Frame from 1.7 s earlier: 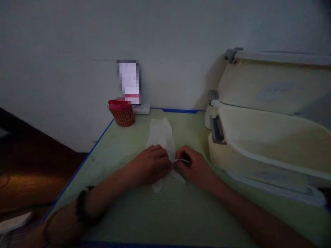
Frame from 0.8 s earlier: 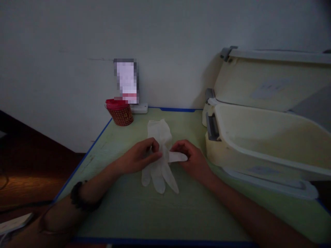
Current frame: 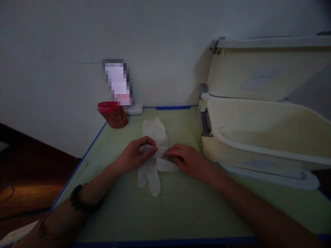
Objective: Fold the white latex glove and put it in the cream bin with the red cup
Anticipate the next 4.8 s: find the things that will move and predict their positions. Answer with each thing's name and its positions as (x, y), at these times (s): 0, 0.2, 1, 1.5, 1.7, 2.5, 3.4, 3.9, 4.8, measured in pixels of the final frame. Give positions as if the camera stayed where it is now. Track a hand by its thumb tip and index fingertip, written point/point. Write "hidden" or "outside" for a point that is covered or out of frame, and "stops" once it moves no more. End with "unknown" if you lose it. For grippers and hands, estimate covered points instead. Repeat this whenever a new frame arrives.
white latex glove: (156, 153) (156, 154) (159, 152) (157, 141) (160, 140) (157, 142) (156, 144) (159, 146) (160, 151)
left hand: (157, 149)/(155, 149) (157, 150)/(154, 152) (153, 147)/(158, 138) (160, 116)/(159, 116) (159, 116)/(160, 111) (148, 155)/(153, 153) (154, 175)/(159, 173) (165, 178)/(167, 181) (154, 157)/(158, 141)
right hand: (172, 157)/(161, 158) (169, 160)/(162, 156) (186, 155)/(169, 146) (177, 152)/(167, 145) (179, 149)/(170, 139) (170, 161)/(177, 176) (173, 162)/(176, 169) (181, 156)/(179, 158) (182, 168)/(176, 169)

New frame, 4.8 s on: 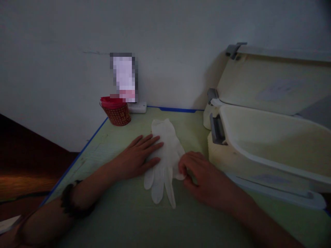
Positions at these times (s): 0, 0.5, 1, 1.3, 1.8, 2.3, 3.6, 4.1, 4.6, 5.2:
left hand: (158, 161)/(164, 144) (160, 175)/(161, 162) (156, 196)/(158, 200) (158, 188)/(161, 188) (155, 161)/(160, 143) (155, 121)/(153, 122) unknown
right hand: (190, 176)/(184, 178) (185, 189)/(181, 190) (178, 196)/(181, 200) (180, 204)/(180, 207) (170, 189)/(166, 185) (168, 125)/(168, 124) unknown

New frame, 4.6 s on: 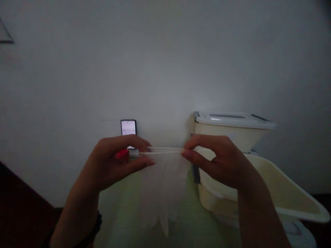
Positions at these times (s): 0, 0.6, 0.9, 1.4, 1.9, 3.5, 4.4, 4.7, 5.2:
white latex glove: (164, 186) (164, 171) (161, 174) (163, 172) (161, 174) (179, 162) (177, 167) (170, 165) (160, 147)
left hand: (150, 159)/(147, 155) (156, 142)/(153, 136) (161, 142)/(159, 136) (160, 145)/(163, 135) (162, 144)/(162, 135) (182, 171)/(183, 166) (184, 180)/(186, 176) (175, 158)/(180, 162) (160, 143)/(167, 141)
right hand: (184, 154)/(185, 158) (178, 141)/(175, 140) (167, 145)/(166, 142) (171, 146)/(166, 139) (175, 145)/(172, 137) (187, 135)/(194, 131) (188, 134)/(194, 131) (186, 139)/(191, 134) (182, 144)/(185, 140)

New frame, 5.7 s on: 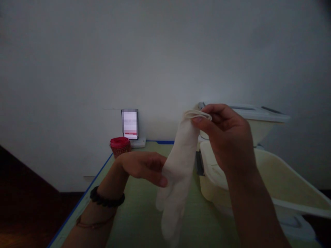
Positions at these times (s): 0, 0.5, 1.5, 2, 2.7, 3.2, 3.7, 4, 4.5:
white latex glove: (178, 172) (179, 161) (168, 188) (166, 188) (164, 191) (166, 186) stops
left hand: (169, 185)/(183, 185) (176, 185)/(182, 185) (163, 179)/(168, 172) (163, 177)/(170, 168) (157, 172)/(160, 169) (158, 171)/(161, 171) stops
right hand: (194, 120)/(199, 115) (185, 126)/(191, 120) (165, 145)/(164, 139) (161, 151)/(155, 150) (167, 184)/(159, 183) (171, 200)/(166, 199) (169, 202)/(168, 203) (173, 201)/(169, 202) (174, 202)/(170, 203)

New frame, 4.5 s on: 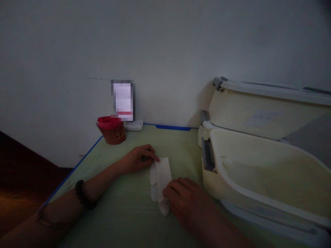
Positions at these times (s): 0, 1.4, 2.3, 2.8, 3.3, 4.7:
white latex glove: (162, 180) (162, 181) (165, 185) (165, 181) (166, 181) (164, 172)
left hand: (154, 161)/(160, 162) (156, 162)/(160, 164) (162, 160)/(159, 160) (162, 165)/(160, 155) (162, 162)/(161, 161) (163, 169)/(166, 163)
right hand: (170, 199)/(165, 200) (166, 208)/(165, 211) (172, 172)/(173, 156) (169, 171)/(169, 168) (170, 169)/(170, 164) (170, 169)/(170, 164)

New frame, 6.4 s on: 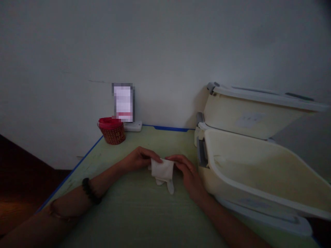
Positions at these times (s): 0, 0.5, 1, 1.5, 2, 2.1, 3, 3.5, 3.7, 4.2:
left hand: (158, 163)/(162, 163) (156, 160)/(163, 158) (160, 158)/(160, 159) (160, 165)/(161, 157) (159, 163)/(165, 154) (159, 164)/(163, 159) (158, 164)/(160, 164) (161, 167)/(161, 168) (160, 166)/(164, 159) (159, 160)/(161, 160)
right hand: (177, 164)/(169, 161) (168, 165)/(167, 161) (168, 166)/(168, 159) (168, 167)/(168, 158) (169, 167)/(168, 157) (170, 165)/(170, 154) (176, 169)/(168, 167) (173, 182)/(167, 181) (172, 171)/(167, 165) (168, 168)/(167, 165)

